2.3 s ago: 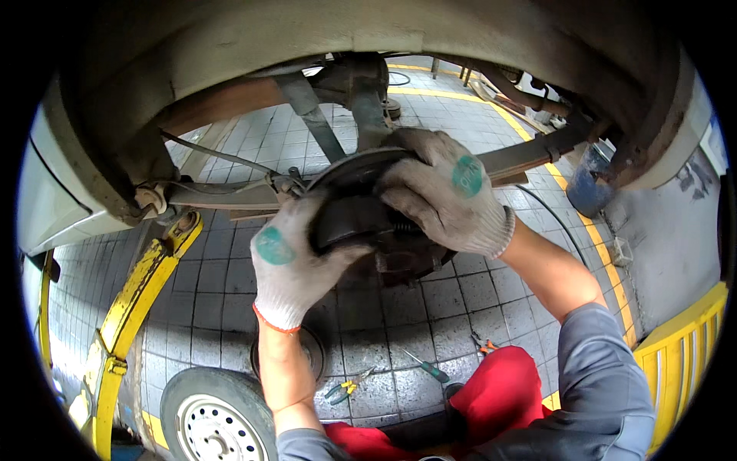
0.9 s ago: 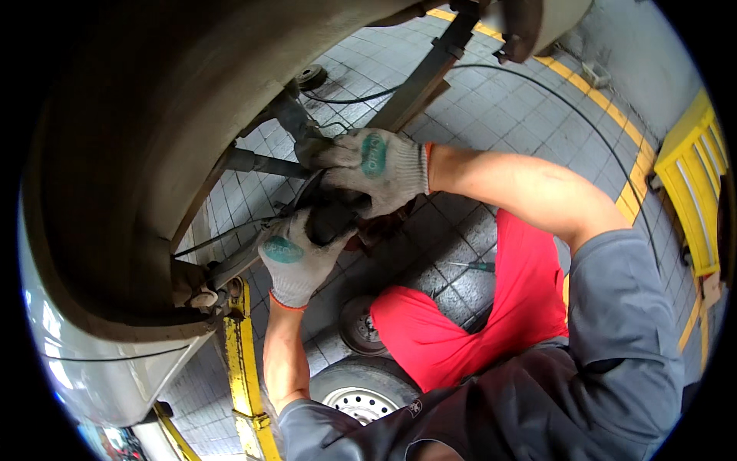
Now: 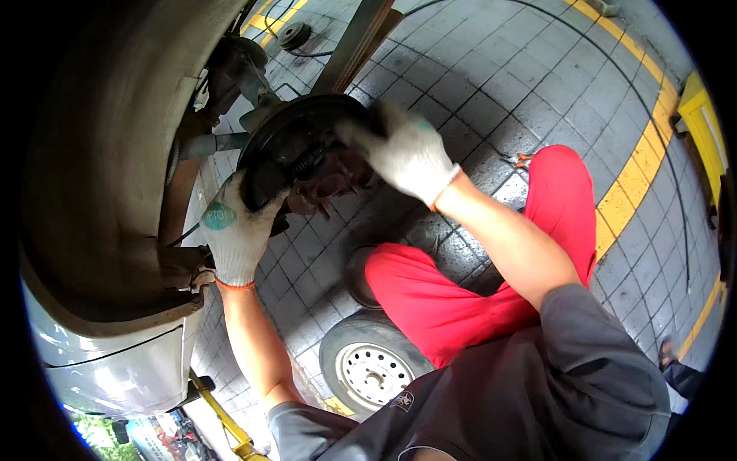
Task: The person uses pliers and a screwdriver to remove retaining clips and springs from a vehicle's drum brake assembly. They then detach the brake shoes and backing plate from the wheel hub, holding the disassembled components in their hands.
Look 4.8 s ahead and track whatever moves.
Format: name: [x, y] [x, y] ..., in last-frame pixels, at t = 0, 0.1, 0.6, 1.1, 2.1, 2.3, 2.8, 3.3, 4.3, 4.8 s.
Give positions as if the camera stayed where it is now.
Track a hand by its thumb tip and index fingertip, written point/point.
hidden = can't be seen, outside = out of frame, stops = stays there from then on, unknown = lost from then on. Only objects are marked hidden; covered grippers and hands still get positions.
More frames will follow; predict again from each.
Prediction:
pair of curved brake shoes joined by a coil spring: [297, 159] [298, 159] [292, 165] [292, 161] [298, 159] [301, 161] [302, 156] [307, 151] [310, 150] [301, 162]
left hand: [282, 191]/[249, 171] [278, 193]/[244, 173] [272, 192]/[241, 170] [276, 187]/[242, 163] [287, 184]/[254, 149] [288, 183]/[257, 150] [293, 179]/[262, 147] [298, 173]/[263, 139] [297, 172]/[264, 138] [281, 203]/[235, 174]
right hand: [341, 128]/[364, 113] [344, 162]/[366, 158] [361, 233]/[316, 189] [322, 166]/[336, 205] [326, 179]/[319, 195] [329, 174]/[330, 207] [330, 176]/[320, 192] [345, 197]/[321, 188] [356, 211]/[324, 174] [347, 175]/[328, 189]

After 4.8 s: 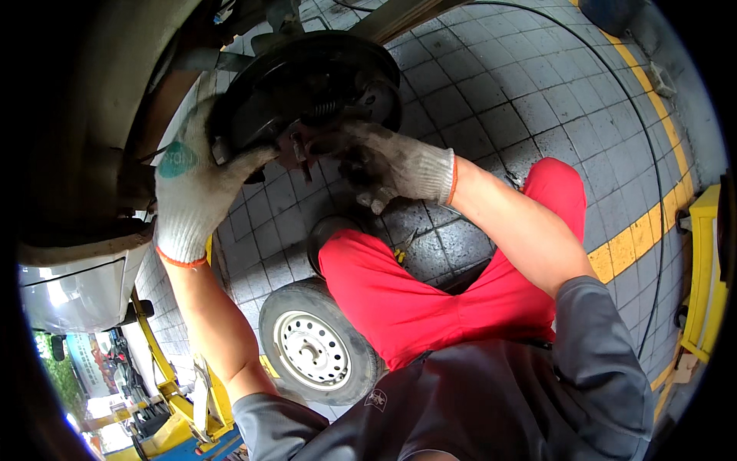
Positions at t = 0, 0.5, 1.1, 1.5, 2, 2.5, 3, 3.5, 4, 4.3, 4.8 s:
pair of curved brake shoes joined by a coil spring: [304, 106] [303, 99] [304, 99] [297, 101] [298, 87] [291, 92] [292, 90] [266, 105] [272, 97] [279, 87] [272, 82]
left hand: [265, 145]/[226, 98] [270, 134]/[227, 106] [265, 134]/[218, 100] [263, 147]/[211, 107] [227, 158]/[204, 141] [201, 163]/[200, 146] [207, 147]/[187, 139] [219, 134]/[204, 119] [221, 143]/[219, 132] [223, 129]/[228, 130] [216, 122]/[219, 128]
right hand: [350, 137]/[323, 146] [354, 127]/[327, 153] [345, 133]/[320, 139] [398, 116]/[386, 79] [386, 90]/[366, 46] [375, 100]/[359, 59] [381, 95]/[366, 60] [303, 117]/[247, 61] [325, 83]/[293, 26] [333, 74]/[295, 23] [335, 76]/[287, 22]

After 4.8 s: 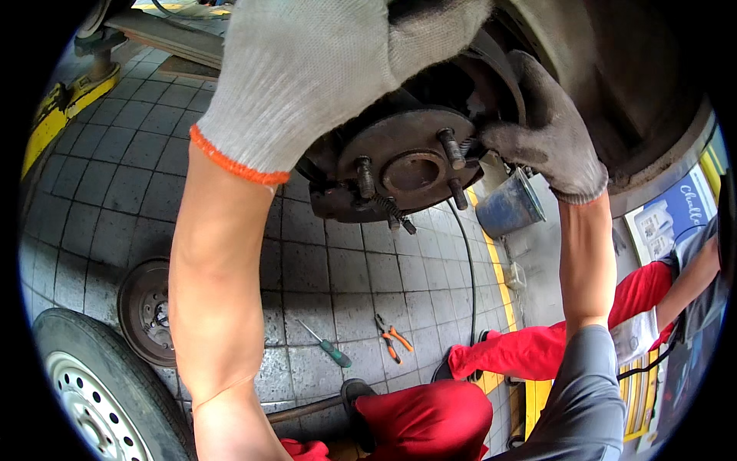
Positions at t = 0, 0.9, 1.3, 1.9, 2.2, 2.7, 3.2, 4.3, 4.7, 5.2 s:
pair of curved brake shoes joined by a coil spring: [474, 83] [485, 93] [482, 107] [452, 106] [430, 108] [414, 109] [419, 112] [411, 115] [411, 114] [405, 117]
left hand: [453, 22]/[392, 15] [451, 35]/[405, 19] [469, 29]/[414, 15] [403, 13]/outside [424, 36]/outside [397, 14]/outside [419, 25]/outside [415, 58]/outside [421, 70]/[413, 0] [426, 74]/[404, 2]
right hand: [480, 139]/[480, 69] [483, 147]/[476, 69] [481, 147]/[481, 58] [512, 132]/[506, 94] [436, 171]/[449, 149] [420, 156]/[436, 151] [422, 164]/[437, 155] [406, 173]/[417, 159] [407, 167]/[410, 159] [403, 166]/[410, 152]

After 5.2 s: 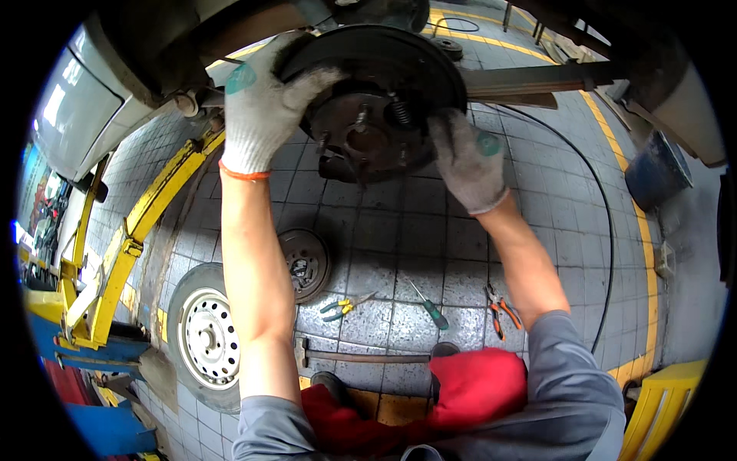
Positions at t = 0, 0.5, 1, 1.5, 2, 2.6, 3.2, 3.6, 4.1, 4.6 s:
pair of curved brake shoes joined by a coil spring: [385, 95] [382, 91] [374, 95] [381, 98] [377, 97] [383, 100] [393, 94] [427, 106] [365, 275] [312, 331]
left hand: [340, 71]/[308, 36] [317, 183]/[276, 140] [366, 176]/[328, 138] [361, 174]/[329, 142] [357, 173]/[321, 143] [352, 178]/[323, 153] [306, 63]/[275, 40] [339, 103]/[313, 59] [295, 305]/[270, 269] [267, 382]/[263, 372]
right hand: [434, 130]/[434, 116] [429, 141]/[441, 113] [405, 167]/[417, 119] [402, 176]/[419, 130] [405, 175]/[419, 133] [419, 163]/[426, 134] [415, 164]/[426, 133] [456, 187]/[465, 160] [412, 297]/[400, 263] [353, 317]/[323, 294]

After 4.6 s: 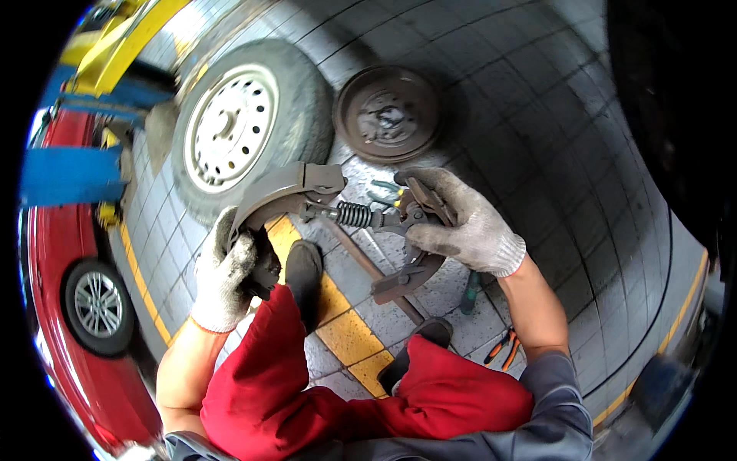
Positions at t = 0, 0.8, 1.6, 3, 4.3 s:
pair of curved brake shoes joined by a coil spring: [350, 214] [279, 260] [263, 280] [253, 288] [241, 302]
left hand: [241, 240]/[251, 211] [209, 289]/[243, 285] [198, 307]/[243, 301] [166, 346]/[207, 312] [180, 346]/[214, 313]
right hand: [412, 242]/[402, 179] [315, 235]/[313, 216] [290, 251]/[299, 232] [321, 279]/[299, 234] [265, 276]/[275, 246]

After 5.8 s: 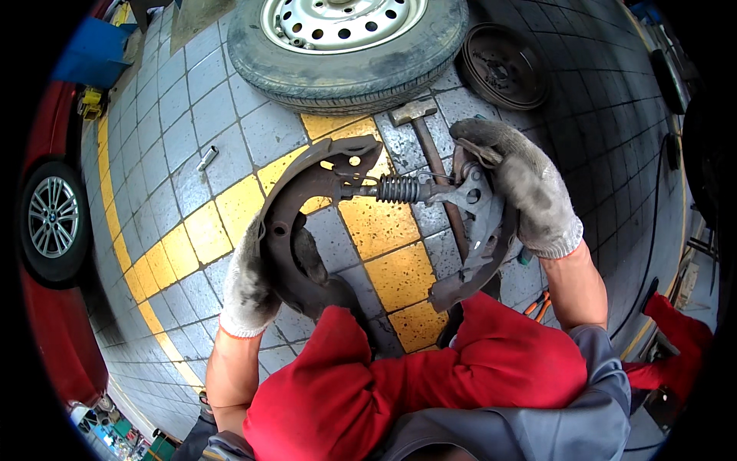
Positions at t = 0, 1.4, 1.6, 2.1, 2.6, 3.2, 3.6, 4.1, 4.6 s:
pair of curved brake shoes joined by a coil spring: [391, 191] [375, 211] [376, 220] [389, 252] [399, 259] [396, 257] [401, 260] [400, 276] [378, 191]
left hand: [246, 258]/[289, 213] [305, 241]/[292, 189] [325, 240]/[307, 194] [341, 255]/[345, 197] [380, 245]/[378, 206] [385, 239]/[365, 215] [386, 241]/[372, 216] [353, 259]/[374, 212] [303, 181]/[308, 170]
right hand: [489, 169]/[462, 128] [437, 229]/[436, 173] [429, 248]/[422, 196] [419, 267]/[410, 262] [409, 295]/[420, 289] [407, 284]/[414, 282] [413, 298]/[417, 278] [422, 305]/[417, 295] [440, 196]/[431, 136]

